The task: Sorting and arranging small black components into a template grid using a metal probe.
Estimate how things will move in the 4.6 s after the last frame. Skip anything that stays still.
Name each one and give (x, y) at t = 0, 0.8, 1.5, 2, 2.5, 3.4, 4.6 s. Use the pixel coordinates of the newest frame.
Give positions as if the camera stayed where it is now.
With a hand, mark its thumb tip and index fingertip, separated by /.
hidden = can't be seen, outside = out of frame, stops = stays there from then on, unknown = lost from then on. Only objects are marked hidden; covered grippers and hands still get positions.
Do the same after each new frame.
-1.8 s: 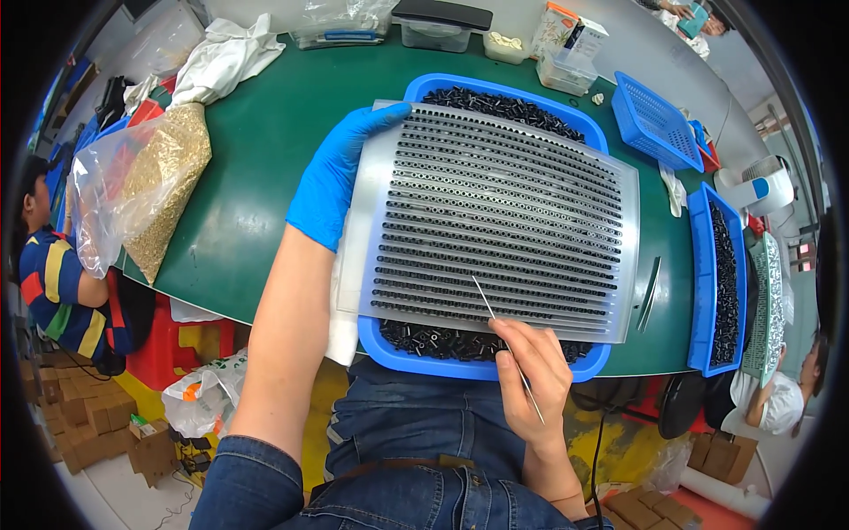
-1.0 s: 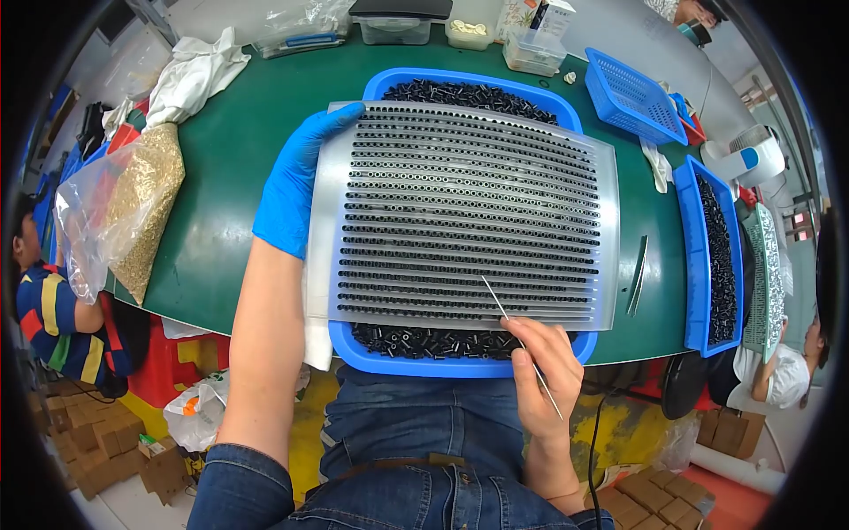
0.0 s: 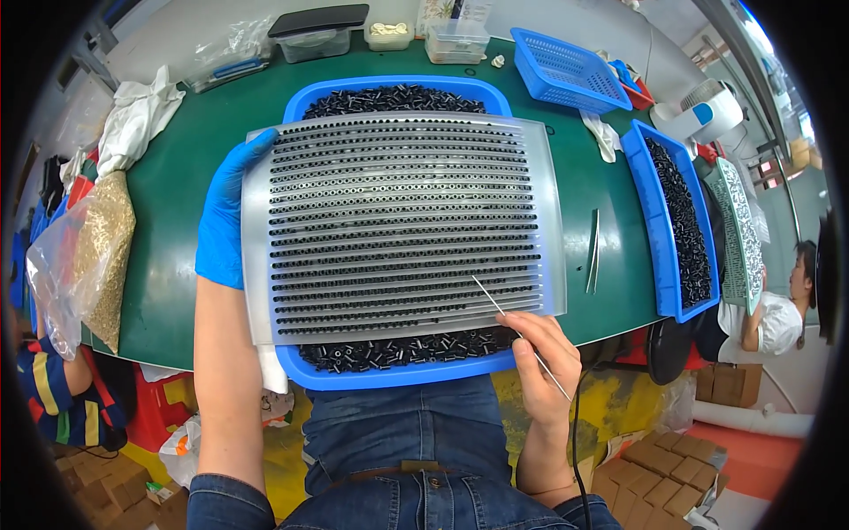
thin metal probe: (521, 338) (554, 336) (392, 371) (343, 357) (407, 347) (491, 343) (410, 350)
right hand: (515, 341)/(509, 316) (547, 336)/(544, 317) (395, 387)/(385, 373) (357, 376)/(341, 360) (416, 367)/(408, 351) (496, 361)/(491, 344) (419, 367)/(410, 350)

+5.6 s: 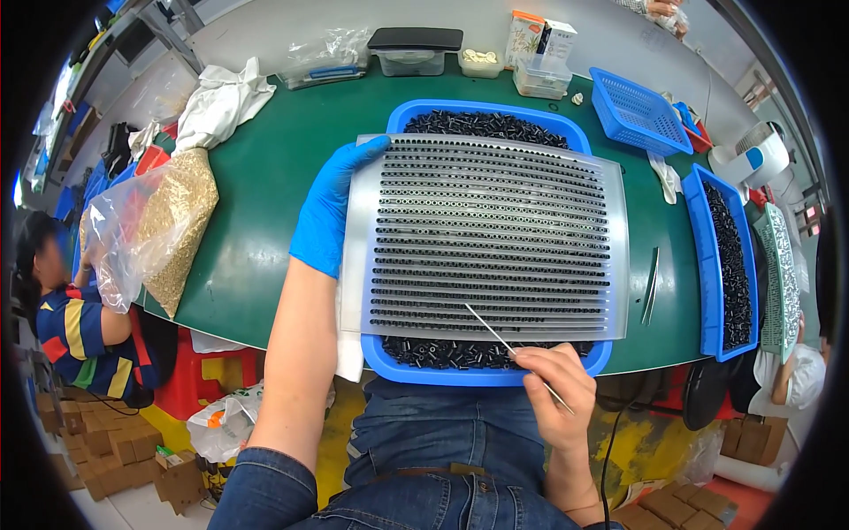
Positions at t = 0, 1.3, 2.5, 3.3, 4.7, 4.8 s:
thin metal probe: (520, 359) (532, 308) (534, 365) (570, 361) (592, 367) (570, 370)
right hand: (525, 374)/(523, 356) (509, 288)/(511, 298) (522, 356)/(517, 339) (553, 352)/(552, 333) (578, 357)/(576, 347) (554, 363)/(554, 358)

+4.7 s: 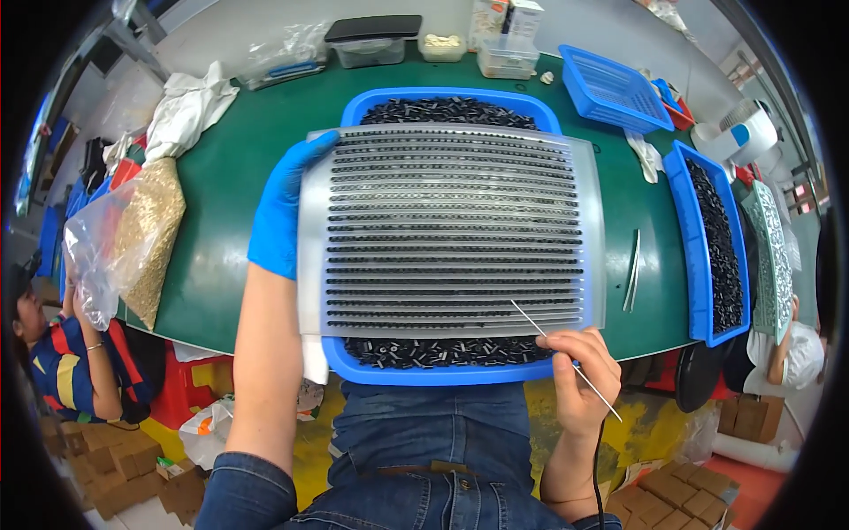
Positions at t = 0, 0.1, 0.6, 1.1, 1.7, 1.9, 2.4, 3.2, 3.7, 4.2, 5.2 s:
thin metal probe: (566, 360) (542, 365) (398, 378) (407, 365) (480, 362) (496, 361) (530, 363) (579, 362) (595, 358) (537, 369) (531, 368)
right hand: (552, 351)/(548, 341) (525, 358)/(524, 353) (398, 390)/(382, 364) (408, 375)/(391, 350) (476, 371)/(467, 348) (495, 371)/(488, 348) (528, 371)/(521, 350) (576, 369)/(571, 348) (593, 364)/(588, 346) (537, 377)/(537, 368) (531, 377)/(528, 364)

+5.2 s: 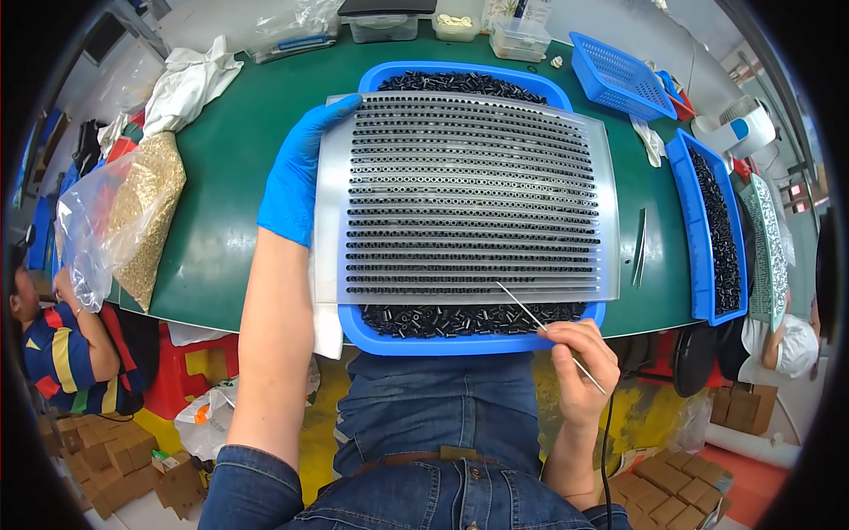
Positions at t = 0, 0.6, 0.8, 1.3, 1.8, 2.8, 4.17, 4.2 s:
thin metal probe: (552, 338) (430, 342) (416, 340) (483, 333) (434, 352) (508, 343) (565, 342) (561, 343)
right hand: (552, 347)/(549, 334) (441, 365)/(429, 339) (427, 362)/(414, 337) (492, 358)/(485, 333) (448, 373)/(436, 349) (517, 365)/(511, 340) (579, 354)/(566, 339) (575, 354)/(562, 338)

